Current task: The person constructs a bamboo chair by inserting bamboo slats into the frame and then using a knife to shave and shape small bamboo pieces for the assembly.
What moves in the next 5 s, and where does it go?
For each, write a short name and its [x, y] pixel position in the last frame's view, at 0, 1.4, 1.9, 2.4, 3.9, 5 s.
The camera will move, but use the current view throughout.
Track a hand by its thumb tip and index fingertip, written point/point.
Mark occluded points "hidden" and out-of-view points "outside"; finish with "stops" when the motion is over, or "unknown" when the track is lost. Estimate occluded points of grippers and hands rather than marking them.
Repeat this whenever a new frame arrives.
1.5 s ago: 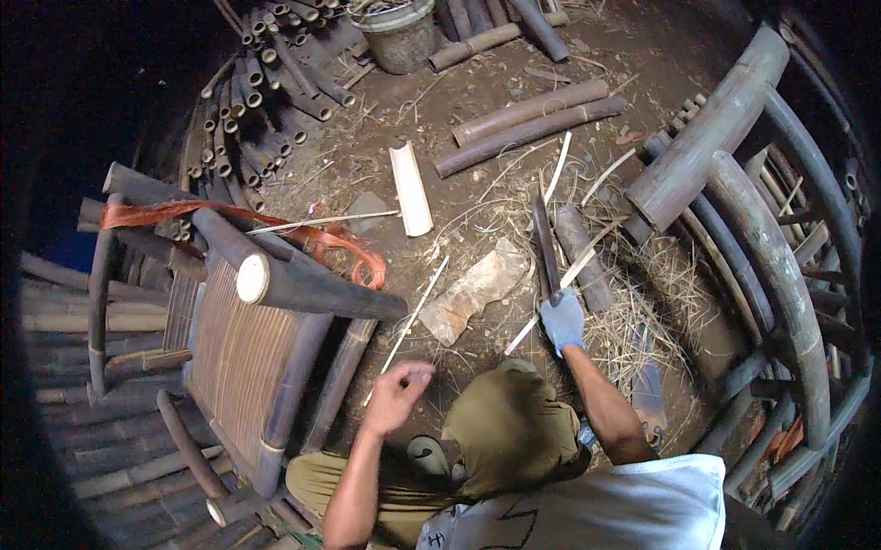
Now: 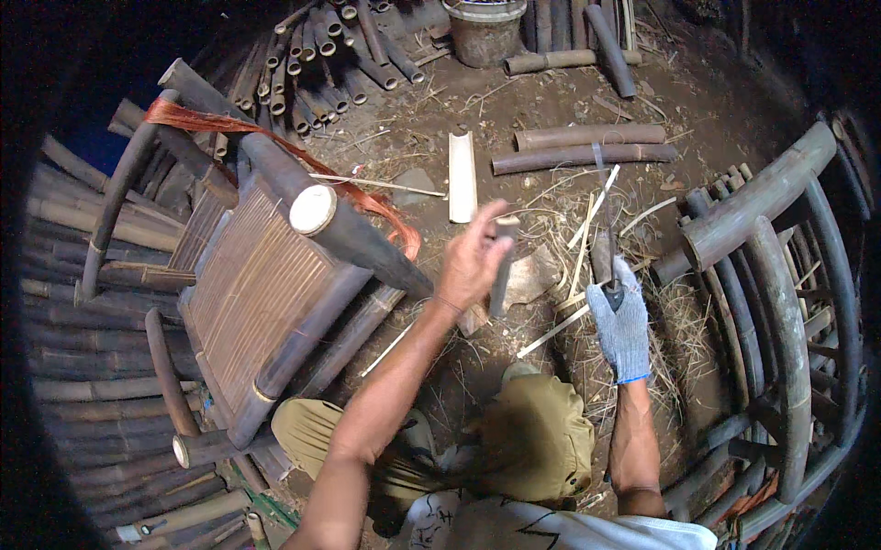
machete knife: [611, 247] [509, 246] [528, 249] [546, 256] [521, 43] [318, 253]
flat bamboo slat: [501, 268] [509, 264] hidden hidden [405, 328] [326, 277]
left hand: [507, 244]/[506, 216] [504, 271]/[497, 256] [586, 229]/[573, 210] [584, 217]/[580, 167] [385, 443]/[397, 417] [345, 415]/[347, 360]
right hand: [590, 291]/[612, 266] [522, 304]/[532, 313] [524, 276]/[535, 283] [541, 281]/[561, 280] [546, 117]/[576, 144] [374, 352]/[406, 322]

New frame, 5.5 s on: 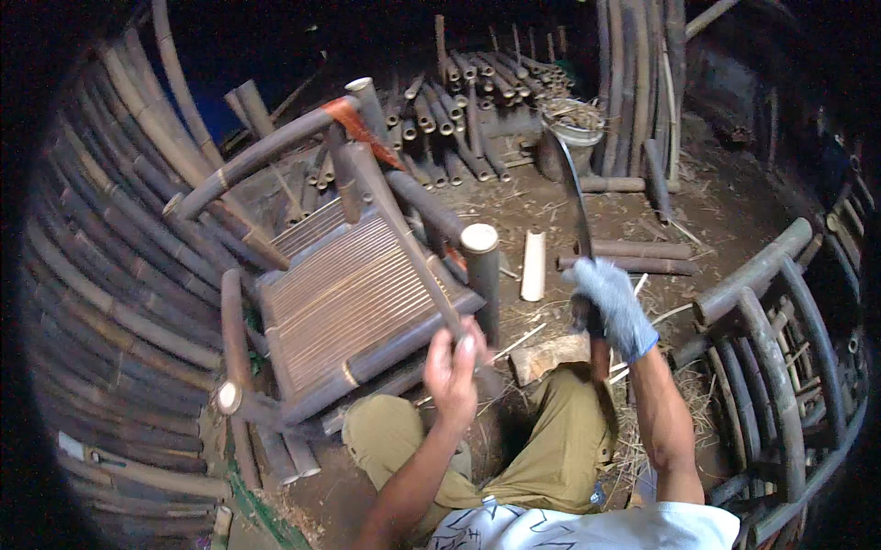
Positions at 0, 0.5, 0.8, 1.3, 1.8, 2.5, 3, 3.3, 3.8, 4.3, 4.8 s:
machete knife: [580, 213] [584, 207] [469, 281] [588, 172] [531, 238] [640, 200] [631, 258] [642, 334] [617, 315] [602, 312] [604, 310]
flat bamboo slat: [410, 247] [513, 345] [498, 251] [518, 310] [538, 272] [581, 279] [623, 264] [599, 307] [590, 337] [596, 343] [600, 336]
left hand: [466, 339]/[464, 319] [479, 386]/[501, 360] [480, 343]/[488, 339] [479, 401]/[487, 380] [517, 364]/[515, 335] [543, 342]/[548, 316] [625, 272]/[623, 252] [602, 292]/[605, 277] [596, 341]/[593, 327] stops
right hand: [575, 268]/[577, 288] [550, 258]/[547, 272] [516, 320]/[542, 312] [602, 214]/[614, 237] [556, 289]/[573, 291] [614, 231]/[591, 236] [615, 298]/[615, 298] [639, 357]/[633, 355] [622, 366]/[626, 351] [612, 366]/[615, 363] [610, 360]/[615, 363]

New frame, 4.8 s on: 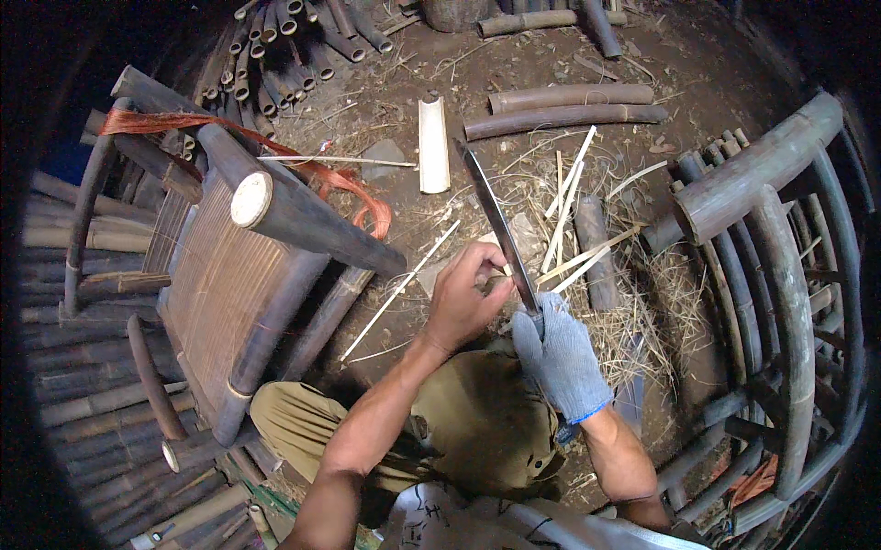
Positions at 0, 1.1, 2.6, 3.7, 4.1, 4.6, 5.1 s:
machete knife: [501, 230] [479, 217] [420, 259] [475, 246] [482, 250] [472, 252] [494, 249]
flat bamboo slat: [501, 272] [501, 235] [473, 256] [476, 257] [472, 258] [471, 259] [465, 261]
left hand: [506, 280]/[496, 262] [490, 231]/[482, 260] [439, 270]/[452, 294] [440, 277]/[450, 302] [430, 284]/[451, 293] [436, 282]/[445, 311] [424, 288]/[434, 317]
right hand: [520, 317]/[532, 315] [503, 283]/[519, 286] [480, 299]/[487, 296] [496, 295]/[506, 297] [498, 293]/[507, 297] [501, 292]/[513, 293] [511, 287]/[519, 286]

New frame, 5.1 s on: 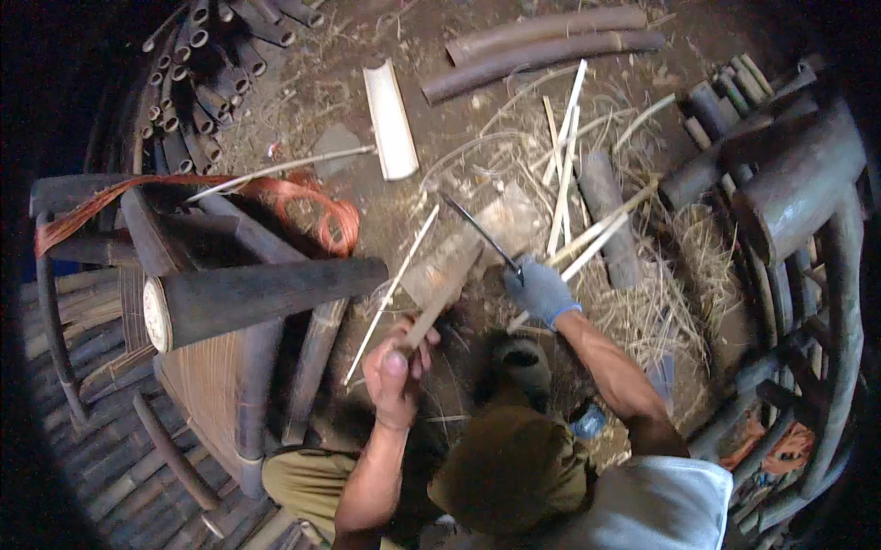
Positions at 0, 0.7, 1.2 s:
machete knife: [483, 235] [492, 248] [500, 217]
flat bamboo slat: [439, 300] [462, 336] [478, 281]
left hand: [390, 364]/[417, 375] [458, 367]/[471, 362] [466, 334]/[464, 334]
right hand: [511, 277]/[521, 273] [516, 298]/[532, 292] [510, 275]/[525, 273]

